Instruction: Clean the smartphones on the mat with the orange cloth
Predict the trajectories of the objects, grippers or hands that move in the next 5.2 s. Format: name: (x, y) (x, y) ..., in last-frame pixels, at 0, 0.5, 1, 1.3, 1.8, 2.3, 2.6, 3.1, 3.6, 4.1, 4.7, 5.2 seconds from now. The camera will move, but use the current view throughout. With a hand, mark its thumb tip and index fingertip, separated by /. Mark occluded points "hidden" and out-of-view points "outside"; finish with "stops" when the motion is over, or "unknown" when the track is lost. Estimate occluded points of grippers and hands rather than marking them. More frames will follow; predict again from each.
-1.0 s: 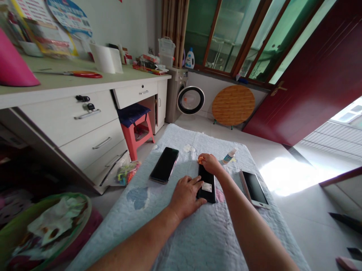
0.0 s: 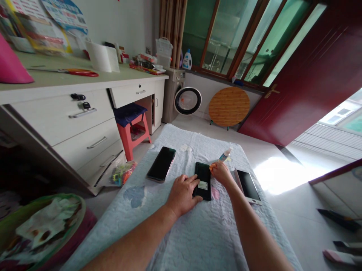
orange cloth: (213, 167) (213, 183) (215, 195) (216, 198) (207, 184) (205, 162) (197, 159) (195, 165) (193, 182) (194, 192) (202, 163) (200, 186)
left hand: (202, 200)/(202, 182) (202, 199)/(201, 182) (201, 199)/(201, 182) (202, 199)/(201, 182) (202, 200)/(201, 183) (201, 200)/(201, 183) (201, 199)/(201, 182) (200, 199)/(200, 183) (198, 196)/(192, 168) (195, 194)/(193, 167) (201, 198)/(195, 166) (200, 197)/(195, 167)
right hand: (215, 168)/(211, 170) (217, 186)/(212, 186) (219, 198)/(213, 198) (221, 202)/(215, 205) (209, 186)/(204, 184) (206, 162)/(202, 162) (199, 161)/(195, 161) (196, 167)/(194, 169) (193, 182)/(193, 185) (196, 193)/(193, 199) (204, 163)/(201, 164) (201, 188)/(195, 189)

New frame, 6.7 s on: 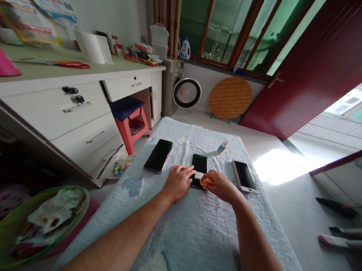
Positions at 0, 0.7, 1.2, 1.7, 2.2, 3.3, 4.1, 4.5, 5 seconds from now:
orange cloth: (206, 182) (197, 185) (200, 186) (192, 181) (203, 177) (194, 186) (204, 186) (207, 186) (205, 174)
right hand: (209, 186)/(201, 185) (197, 189)/(194, 187) (202, 189)/(200, 187) (191, 184)/(190, 180) (200, 179)/(200, 178) (196, 186)/(194, 185) (206, 190)/(204, 186) (212, 190)/(208, 186) (202, 177)/(204, 174)

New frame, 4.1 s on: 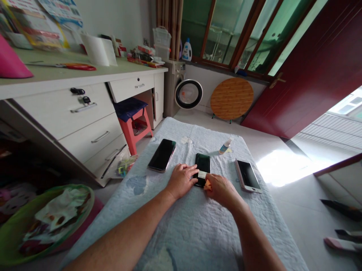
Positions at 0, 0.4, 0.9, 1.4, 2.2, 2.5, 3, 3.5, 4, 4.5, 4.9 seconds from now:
orange cloth: (208, 185) (211, 185) (208, 173) (202, 176) (205, 179) (198, 172) (208, 168) (222, 168) (219, 176) (221, 176) (224, 176)
left hand: (197, 181)/(200, 172) (198, 180)/(200, 171) (196, 178)/(200, 172) (196, 175)/(202, 170) (195, 177)/(197, 168) (194, 177)/(196, 170) (195, 177)/(197, 169) (197, 178)/(201, 169) (197, 176)/(198, 167) (198, 175)/(197, 165) (197, 171)/(196, 164)
right hand: (210, 189)/(208, 185) (216, 189)/(211, 185) (206, 176)/(207, 173) (202, 178)/(199, 178) (203, 180)/(203, 183) (198, 174)/(195, 173) (208, 172)/(207, 170) (222, 168)/(221, 164) (221, 169)/(223, 171) (221, 174)/(215, 170) (221, 168)/(221, 163)

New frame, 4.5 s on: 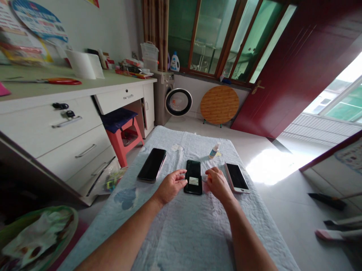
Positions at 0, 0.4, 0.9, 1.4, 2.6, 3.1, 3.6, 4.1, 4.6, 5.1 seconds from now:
left hand: (188, 182)/(187, 172) (187, 178)/(186, 170) (185, 176)/(187, 169) (185, 176)/(187, 170) (182, 172)/(182, 163) (184, 172)/(183, 164) (184, 173)/(183, 164) (183, 172)/(183, 164) (183, 171)/(183, 165) (176, 165)/(178, 160)
right hand: (211, 178)/(205, 175) (210, 172)/(210, 168) (184, 184)/(191, 171) (183, 186)/(190, 171) (196, 177)/(195, 169) (198, 179)/(197, 172) (196, 180)/(195, 180) (186, 183)/(194, 173) (188, 186)/(193, 169) (195, 184)/(197, 164)

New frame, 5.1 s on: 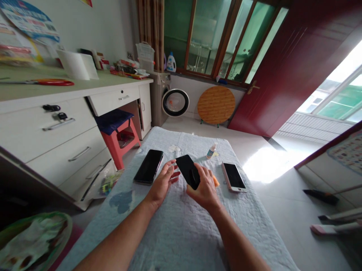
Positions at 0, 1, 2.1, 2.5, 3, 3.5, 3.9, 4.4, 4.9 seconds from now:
orange cloth: (215, 181) (215, 181) (215, 181) (215, 181) (215, 181) (215, 181) (215, 181) (215, 181) (206, 181)
black smartphone with white sticker: (188, 172) (232, 171) (232, 173) (232, 173) (233, 172) (232, 172) (236, 175) stops
left hand: (173, 166)/(175, 161) (182, 173)/(179, 167) (183, 175)/(180, 167) (183, 175)/(180, 167) (183, 176)/(180, 167) (180, 178)/(182, 168) (159, 164)/(155, 153) (157, 168)/(148, 157) (155, 169)/(148, 157)
right hand: (192, 185)/(194, 164) (231, 177)/(237, 167) (230, 180)/(238, 170) (229, 180)/(238, 169) (230, 180)/(239, 169) (229, 178)/(240, 169) (220, 172)/(220, 165) (209, 177)/(207, 169) (206, 178)/(204, 171)

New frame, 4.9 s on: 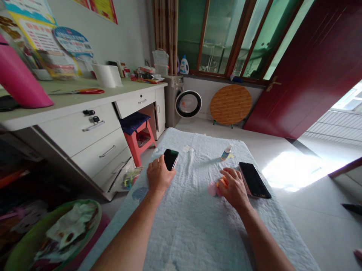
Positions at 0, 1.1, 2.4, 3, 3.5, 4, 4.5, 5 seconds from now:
orange cloth: (222, 183) (222, 182) (225, 186) (219, 189) (208, 186) (208, 191) (209, 193) (208, 179)
plain black smartphone: (169, 162) (195, 175) (201, 187) stops
left hand: (171, 167)/(164, 156) (193, 184)/(192, 169) (205, 197)/(201, 177) (209, 197)/(209, 179) (208, 187)/(207, 185) (209, 189)/(208, 185) (205, 185)/(206, 181) (195, 182)/(198, 177)
right hand: (222, 180)/(219, 173) (224, 182)/(222, 177) (224, 179)/(222, 181) (218, 180)/(216, 179) (209, 191)/(208, 185) (212, 187)/(210, 187) (213, 188)/(212, 186) (205, 184)/(205, 185)

